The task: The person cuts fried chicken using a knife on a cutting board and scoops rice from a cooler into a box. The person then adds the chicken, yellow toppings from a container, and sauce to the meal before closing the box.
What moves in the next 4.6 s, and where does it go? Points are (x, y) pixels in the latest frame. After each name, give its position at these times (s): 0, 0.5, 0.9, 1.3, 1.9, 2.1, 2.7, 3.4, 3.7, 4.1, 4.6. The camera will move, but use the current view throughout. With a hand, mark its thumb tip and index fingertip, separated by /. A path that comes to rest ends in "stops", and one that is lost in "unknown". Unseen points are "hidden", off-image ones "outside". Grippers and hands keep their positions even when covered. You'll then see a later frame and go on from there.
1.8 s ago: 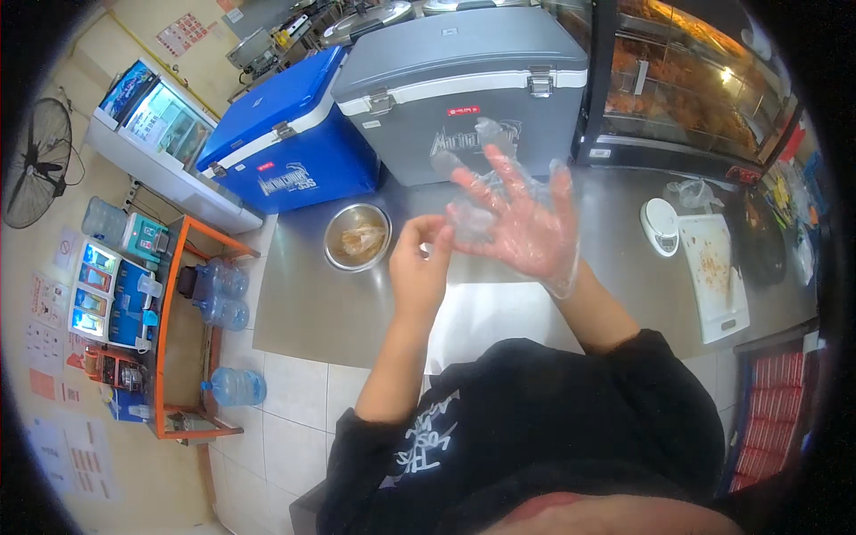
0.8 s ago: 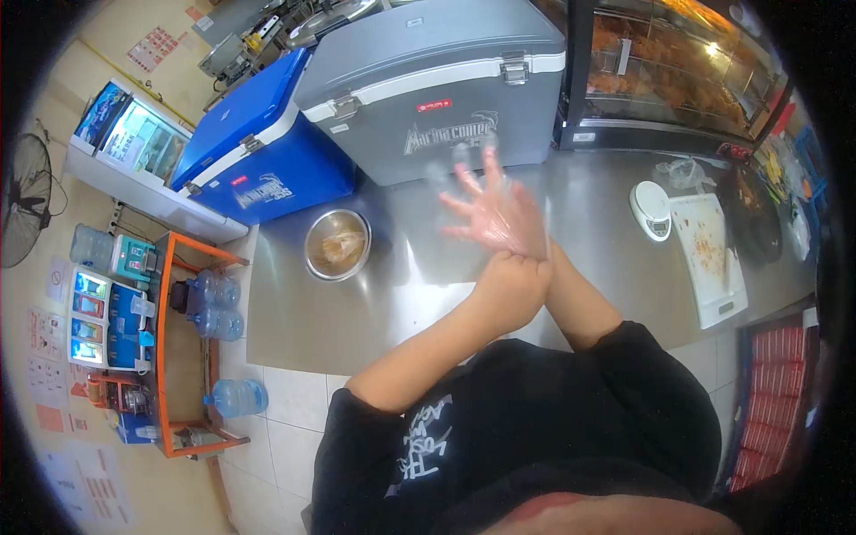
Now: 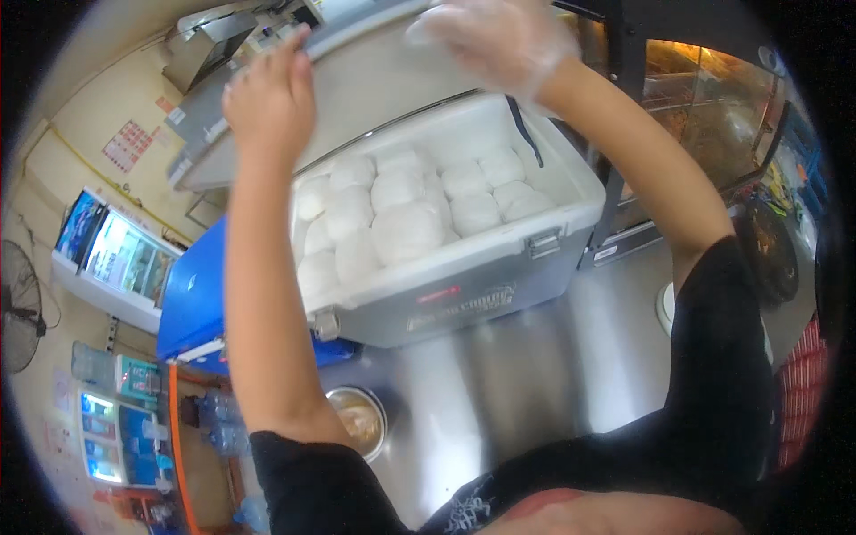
gray cooler lid: (368, 87) (361, 95) (380, 78) (449, 177) hidden hidden hidden (427, 203) stops
paper-wrapped rice portion: (519, 203) (519, 203) (513, 204) (751, 419) hidden hidden hidden hidden hidden hidden (799, 266)
left hand: (309, 74)/(301, 43) (298, 13)/(285, 24) (303, 48)/(304, 27) (422, 279)/(423, 242) (747, 428)/(746, 420) (774, 431)/(773, 423) unknown
right hand: (452, 66)/(439, 61) (496, 206)/(474, 203) (510, 214)/(500, 186) (728, 417)/(731, 390) unknown

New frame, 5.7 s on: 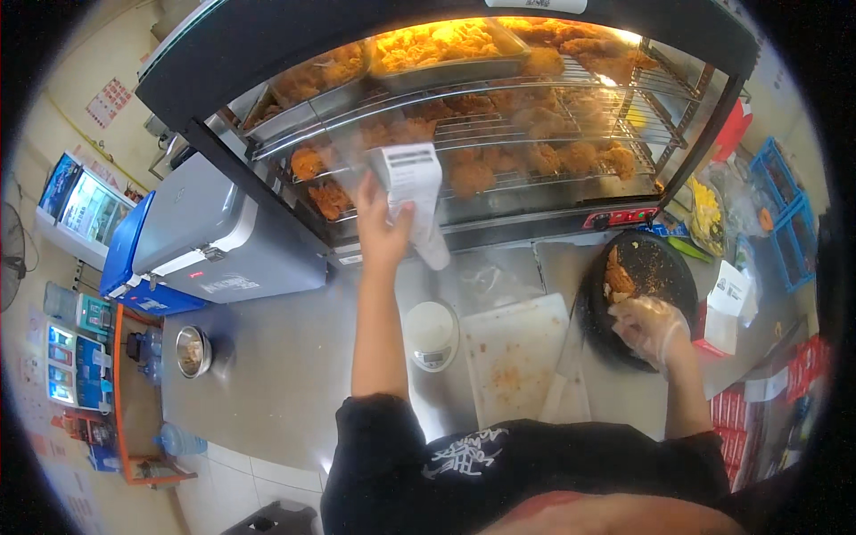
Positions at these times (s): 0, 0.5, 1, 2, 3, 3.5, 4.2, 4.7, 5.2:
red and white meal box: (720, 314) (720, 314) (720, 314) (720, 314) (720, 314) (720, 314) (719, 315) (742, 298) (742, 298)
paper order receipt: (415, 190) (470, 177) (520, 281) (409, 329) (512, 320) (752, 349) (737, 300) (737, 255) (739, 228)
sliding glass warmer door: (374, 140) (515, 130) (658, 141) stops
fried chicken piece: hidden hidden hidden hidden (649, 265) (766, 369) (728, 324) stops
left hand: (399, 201)/(386, 182) (467, 189)/(455, 165) (511, 300)/(506, 275) (402, 341)/(401, 323) (513, 355)/(487, 290) (750, 362)/(746, 323) (733, 301)/(719, 278) (736, 251)/(717, 239) (737, 224)/(722, 215)
right hand: (626, 328)/(625, 311) (573, 292)/(568, 272) (461, 133)/(466, 131) (472, 75)/(479, 68) (652, 289)/(640, 265) (767, 377)/(763, 357) (729, 341)/(726, 334) (744, 258)/(739, 248) (713, 220)/(710, 212)

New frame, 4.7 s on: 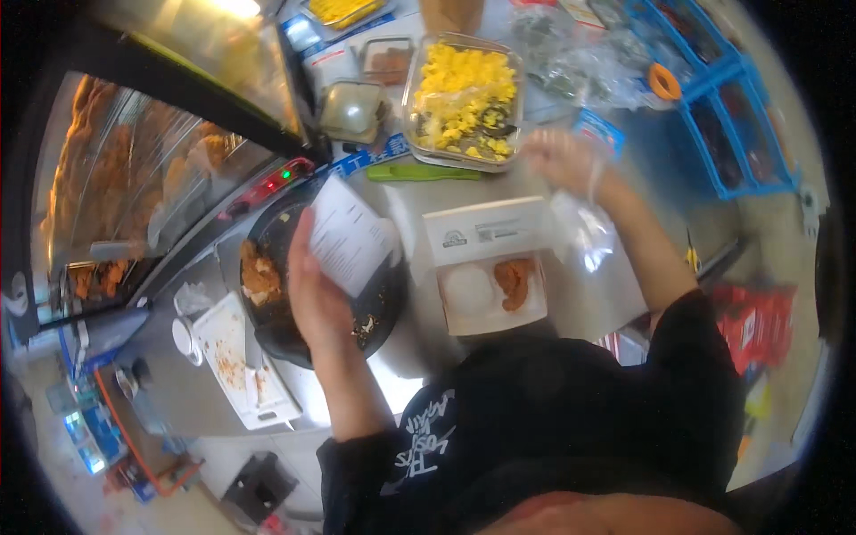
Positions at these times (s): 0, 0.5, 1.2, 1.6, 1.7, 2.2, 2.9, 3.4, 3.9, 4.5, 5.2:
paper order receipt: (348, 237) (379, 164) (388, 159) (395, 159) (392, 165) (388, 327) (406, 342) (421, 314) (503, 164) (517, 158) (501, 173)
small metal scoop: hidden (487, 98) (470, 139) (491, 159) (491, 164) (510, 132) (494, 276) (467, 109) (481, 118) stops
scrambled egg portion: hidden hidden hidden (490, 159) (490, 165) (512, 138) (489, 297) (499, 293) stops
left hand: (304, 249)/(314, 210) (320, 182)/(345, 148) (328, 164)/(361, 137) (331, 168)/(362, 142) (330, 171)/(360, 145) (444, 329)/(433, 328) (456, 309)/(446, 302) (422, 329)/(401, 305) (521, 205)/(468, 151) (534, 194)/(473, 131) (521, 211)/(453, 154)
right hand: (534, 174)/(523, 155) (495, 104)/(496, 91) (493, 142)/(469, 129) (502, 157)/(482, 145) (507, 165)/(484, 156) (506, 139)/(492, 124) (507, 288)/(486, 273) (497, 125)/(477, 90) (584, 80)/(583, 74) (576, 80)/(579, 74) (595, 72)/(595, 64)

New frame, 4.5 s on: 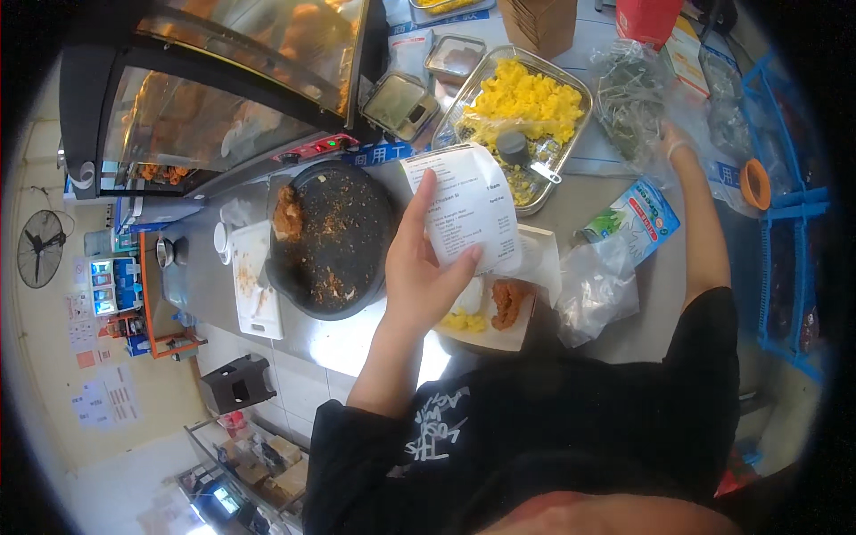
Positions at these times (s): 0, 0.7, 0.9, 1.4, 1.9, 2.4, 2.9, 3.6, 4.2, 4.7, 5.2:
red and white meal box: (502, 294) (502, 294) (502, 294) (502, 294) (502, 294) (502, 294) (502, 294) (502, 294) (501, 257) (497, 261) (489, 285)
paper order receipt: (468, 210) (447, 219) (439, 227) (404, 239) (313, 274) hidden hidden (406, 301) (450, 330) (469, 335) (516, 340)
small green garnish packet: hidden hidden hidden (705, 115) (459, 320) hidden hidden (488, 315) stops
brown sauce packet: hidden hidden hidden hidden hidden hidden hidden (519, 307) (474, 280) (465, 290) (465, 290)
left hand: (476, 251)/(427, 173) (454, 263)/(403, 189) (449, 273)/(395, 199) (407, 284)/(348, 224) (333, 317)/(330, 296) (451, 288)/(430, 280) (452, 288)/(431, 273) (440, 323)/(430, 320) (447, 358)/(432, 321) (469, 332)/(432, 288) (483, 192)/(480, 159)
right hand: (655, 136)/(662, 131) (684, 135)/(688, 126) (657, 145)/(660, 132) (698, 135)/(701, 126) (475, 324)/(474, 317) unknown

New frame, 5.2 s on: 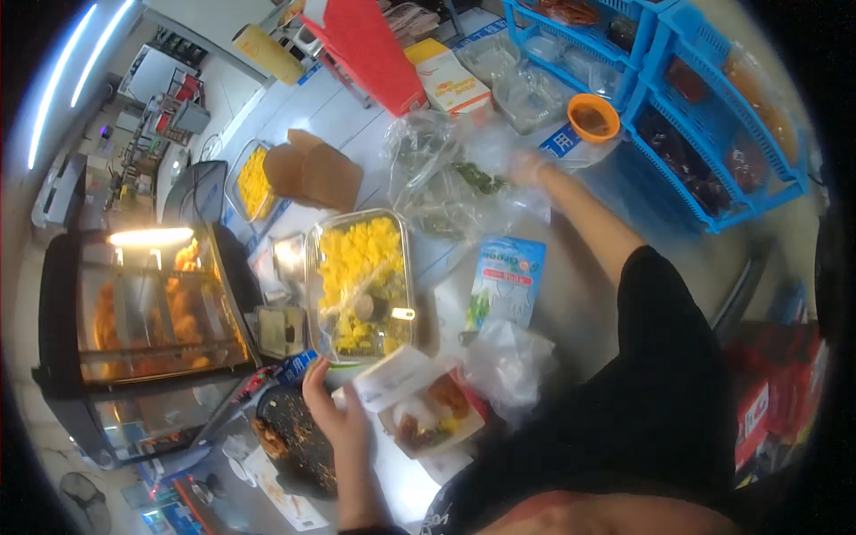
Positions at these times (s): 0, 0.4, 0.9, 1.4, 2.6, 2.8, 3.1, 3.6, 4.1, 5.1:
clear plastic bag of greens: (448, 174) (441, 200) (451, 178) hidden hidden hidden hidden hidden hidden hidden
white, green and orange snack carton: (452, 83) (447, 84) (466, 73) (346, 403) (237, 444) (234, 446) (224, 454) stops
steel tray of chicken bites: hidden hidden hidden hidden hidden hidden (122, 415) (122, 415) (129, 439) (227, 509)
left hand: (351, 377)/(330, 359) (467, 110)/(469, 86) (460, 33)/(458, 29) (273, 416)/(245, 396) (263, 480)/(251, 475) (260, 472)/(244, 465) (261, 474)/(245, 465) (227, 476)/(215, 468) (201, 500)/(195, 491) (255, 518)/(247, 515)
right hand: (512, 162)/(517, 162) (470, 227)/(470, 226) (462, 97)/(461, 98) (434, 325)/(400, 303) (250, 462)/(248, 454) (246, 463)/(251, 455) (237, 471)/(229, 461) (131, 440)/(128, 432) (141, 466)/(137, 459) (225, 510)/(224, 508)

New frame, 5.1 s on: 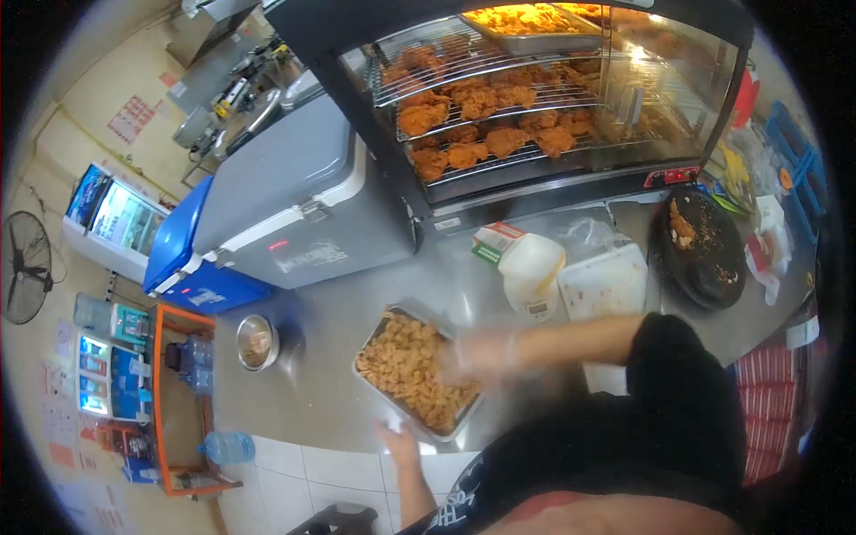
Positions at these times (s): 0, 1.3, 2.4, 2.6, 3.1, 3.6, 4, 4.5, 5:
steel tray of chicken bites: (417, 372) (470, 362) stops
steel tray of crispy chicken skin: (532, 27) (448, 354) (421, 381) stops
handful of crispy chicken skin: hidden hidden (388, 385) (397, 349) (528, 283) (534, 287) stops
handful of crispy chicken skin: hidden hidden hidden hidden hidden hidden (410, 382) (524, 281) (530, 280)
left hand: (408, 419)/(380, 412) (486, 442)/(496, 433) (374, 446)/(381, 435) (369, 447)/(375, 436) (365, 439)/(370, 429) (372, 447)/(375, 436) stops
right hand: (484, 354)/(477, 352) (554, 373)/(539, 371) (414, 395)/(404, 378) (420, 362)/(407, 336) (539, 294)/(534, 268) (534, 276)/(524, 266) (440, 393)/(424, 390) (533, 272)/(527, 265) (454, 391)/(434, 381)

